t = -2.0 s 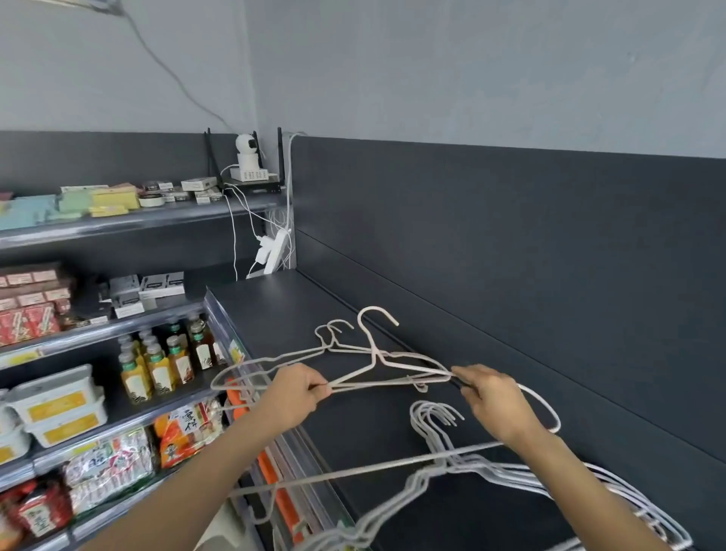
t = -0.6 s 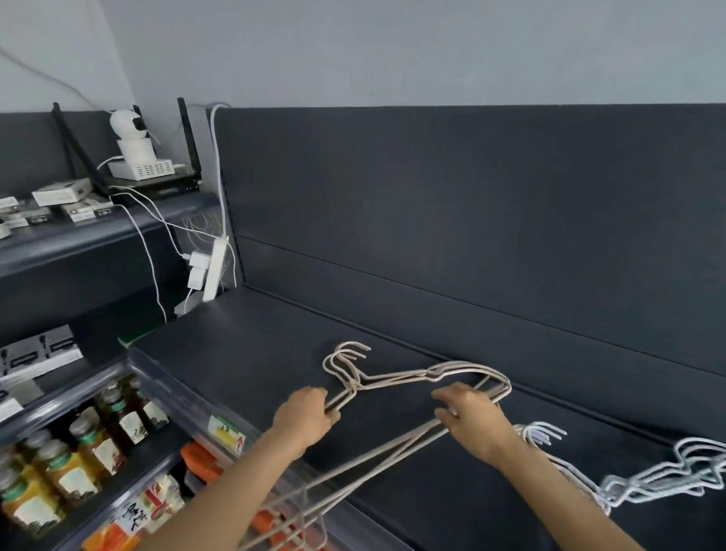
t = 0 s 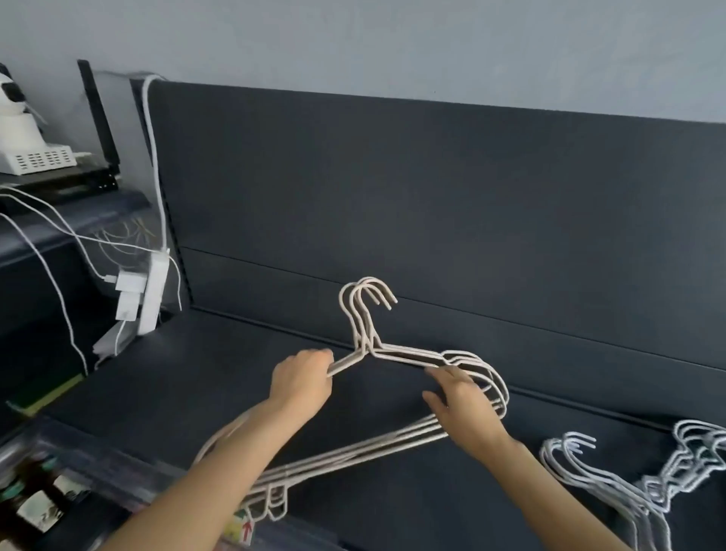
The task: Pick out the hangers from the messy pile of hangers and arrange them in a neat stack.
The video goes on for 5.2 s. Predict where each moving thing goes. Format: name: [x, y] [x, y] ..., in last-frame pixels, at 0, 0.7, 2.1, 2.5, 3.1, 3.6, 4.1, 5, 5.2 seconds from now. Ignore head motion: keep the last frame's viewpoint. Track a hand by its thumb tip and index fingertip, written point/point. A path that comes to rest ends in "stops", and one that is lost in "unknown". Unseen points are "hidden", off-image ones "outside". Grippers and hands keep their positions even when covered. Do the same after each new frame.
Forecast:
bunch of beige hangers: [372, 392] [364, 367] [294, 304] stops
bunch of white hangers: [658, 500] [658, 500] [658, 500] [658, 500] [658, 500] [658, 500] [680, 549] [611, 472] [612, 473]
left hand: [325, 364]/[329, 367] [309, 362]/[311, 342] [254, 288]/[262, 275] [254, 293]/[253, 268] [371, 381]/[374, 356] outside outside/[645, 548] [592, 436]/[606, 396] [546, 438]/[559, 410]
right hand: [424, 387]/[426, 361] [401, 356]/[399, 335] [323, 297]/[326, 285] [329, 304]/[337, 285] [492, 399]/[506, 366] outside outside outside/[709, 461] outside/[708, 460]

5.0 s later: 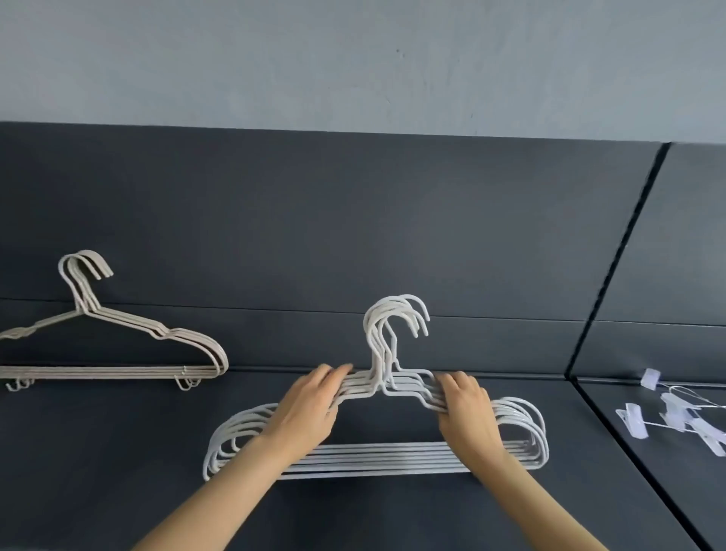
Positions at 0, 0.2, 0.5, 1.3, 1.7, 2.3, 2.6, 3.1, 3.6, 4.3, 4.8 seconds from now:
bunch of white hangers: [380, 418] [382, 418] [390, 409] [387, 414] [387, 414] [341, 429] [242, 424] [80, 384] [91, 362] [83, 362] [75, 361]
left hand: [338, 390]/[350, 354] [309, 402]/[325, 376] [338, 393]/[335, 378] [347, 394]/[344, 352] [344, 392]/[343, 353] [301, 407]/[296, 378] [183, 403]/[191, 371] [12, 363]/[32, 343] [31, 339]/[51, 323] [16, 346]/[16, 325] [81, 388]/[95, 370]
right hand: [450, 417]/[434, 388] [450, 416]/[431, 387] [428, 402]/[431, 371] [419, 394]/[427, 359] [415, 392]/[419, 365] [367, 397]/[373, 388] [259, 394]/[269, 382] [73, 355]/[96, 355] [81, 336]/[108, 334] [95, 344]/[125, 325] [161, 394]/[188, 368]

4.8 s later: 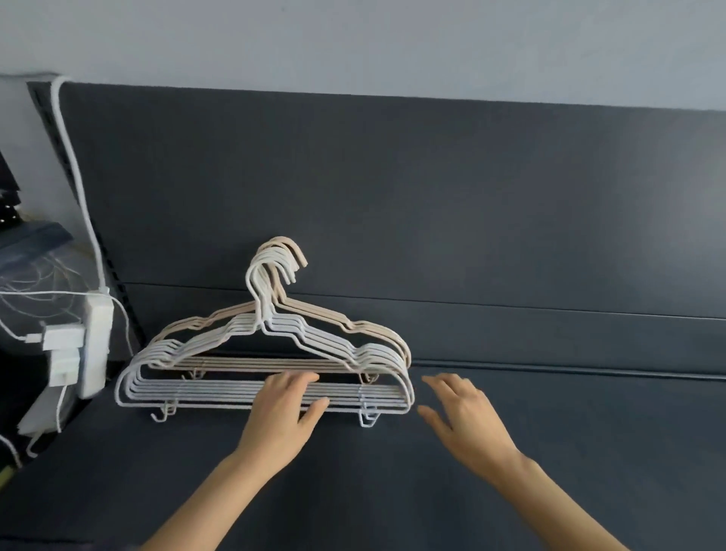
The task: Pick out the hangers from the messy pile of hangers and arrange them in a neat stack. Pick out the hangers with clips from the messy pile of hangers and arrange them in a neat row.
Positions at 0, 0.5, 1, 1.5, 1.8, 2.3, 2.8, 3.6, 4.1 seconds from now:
left hand: [330, 391]/[318, 369] [618, 470]/[594, 433] outside outside outside outside outside outside outside
right hand: [416, 399]/[418, 369] outside/[710, 474] outside outside outside outside outside outside outside

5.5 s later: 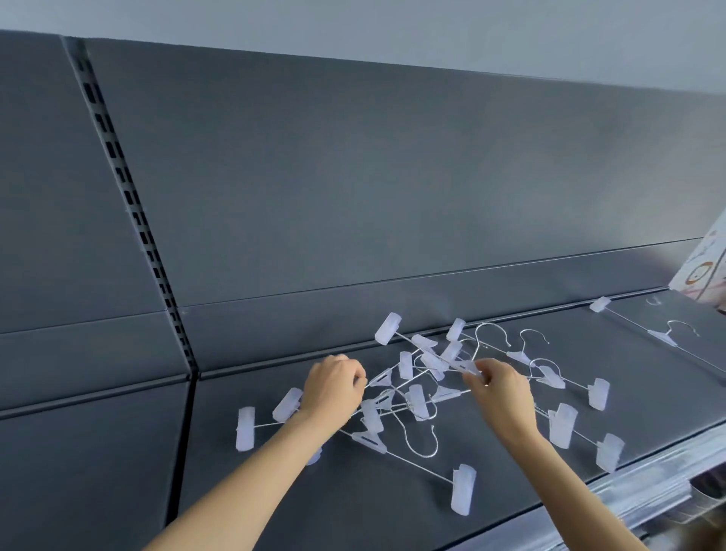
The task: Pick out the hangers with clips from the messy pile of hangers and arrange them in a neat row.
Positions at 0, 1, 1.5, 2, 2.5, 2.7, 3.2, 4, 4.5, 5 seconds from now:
metal hanger with white clips: [465, 367] [453, 367] [448, 385] [429, 370] [424, 359] [388, 356] [199, 417] outside outside outside
metal hanger with white clips: [378, 381] [344, 371] [355, 382] [360, 384] [293, 369] [226, 397] outside outside outside outside
left hand: [357, 369]/[360, 373] [319, 376]/[326, 388] [333, 387]/[343, 396] [333, 395]/[340, 404] [258, 380]/[269, 391] [169, 412]/[188, 416] outside outside outside outside
right hand: [471, 373]/[482, 387] [457, 372]/[464, 380] [446, 385]/[452, 385] [434, 373]/[436, 372] [428, 366]/[429, 371] [391, 365]/[397, 370] [197, 427]/[195, 438] outside outside outside

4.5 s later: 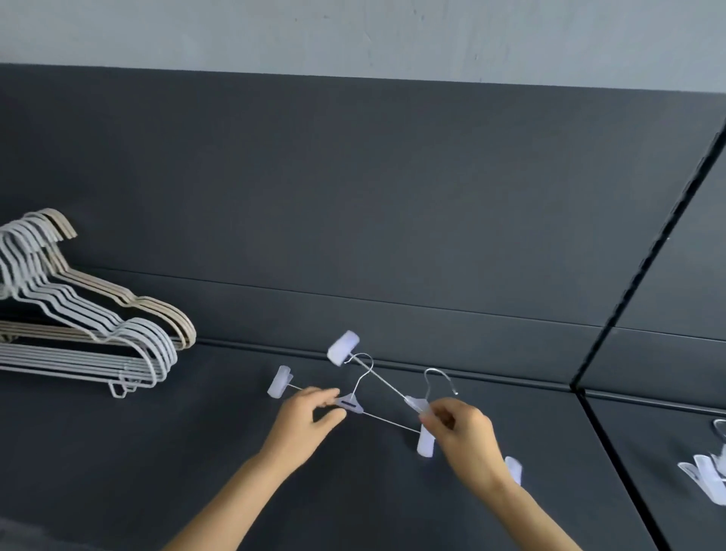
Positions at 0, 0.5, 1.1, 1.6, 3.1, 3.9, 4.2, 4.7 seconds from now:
metal hanger with white clips: [420, 404] [318, 369] [317, 440] [309, 434] hidden hidden hidden hidden
metal hanger with white clips: [349, 403] [345, 406] [319, 393] [315, 389] hidden hidden hidden hidden
left hand: [341, 407]/[342, 385] [324, 367]/[328, 372] [319, 433]/[323, 429] [312, 427]/[319, 421] outside outside outside outside
right hand: [423, 409]/[422, 436] [394, 422]/[388, 413] [397, 399]/[392, 383] [392, 391]/[388, 381] outside outside outside outside

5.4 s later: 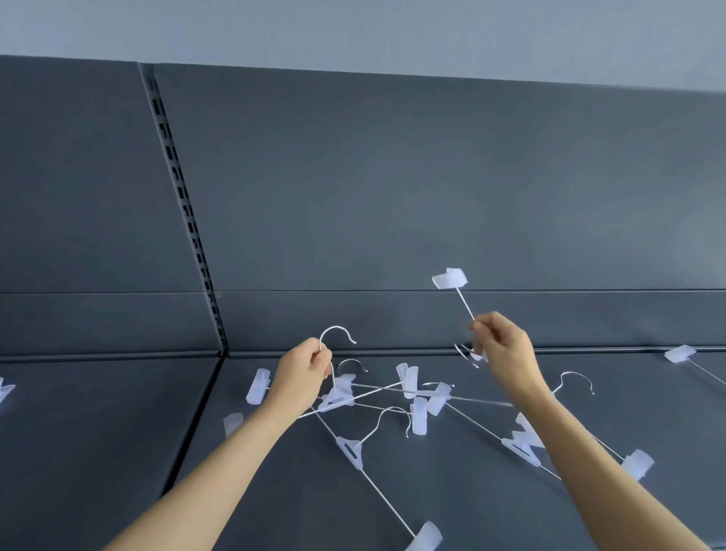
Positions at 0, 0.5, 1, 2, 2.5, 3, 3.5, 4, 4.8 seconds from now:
metal hanger with white clips: [336, 399] [301, 407] [302, 402] [292, 397] [283, 404] outside outside outside outside
metal hanger with white clips: [482, 347] [479, 363] [484, 372] [450, 357] [443, 354] [267, 360] outside outside outside
left hand: [322, 352]/[327, 366] [294, 357]/[296, 372] [296, 357]/[297, 372] [283, 358]/[286, 371] [268, 362]/[271, 375] outside outside outside outside
right hand: [477, 325]/[470, 335] [467, 336]/[460, 344] [451, 386]/[444, 370] [448, 335]/[443, 348] [443, 326]/[436, 332] [270, 330]/[261, 340] outside outside outside

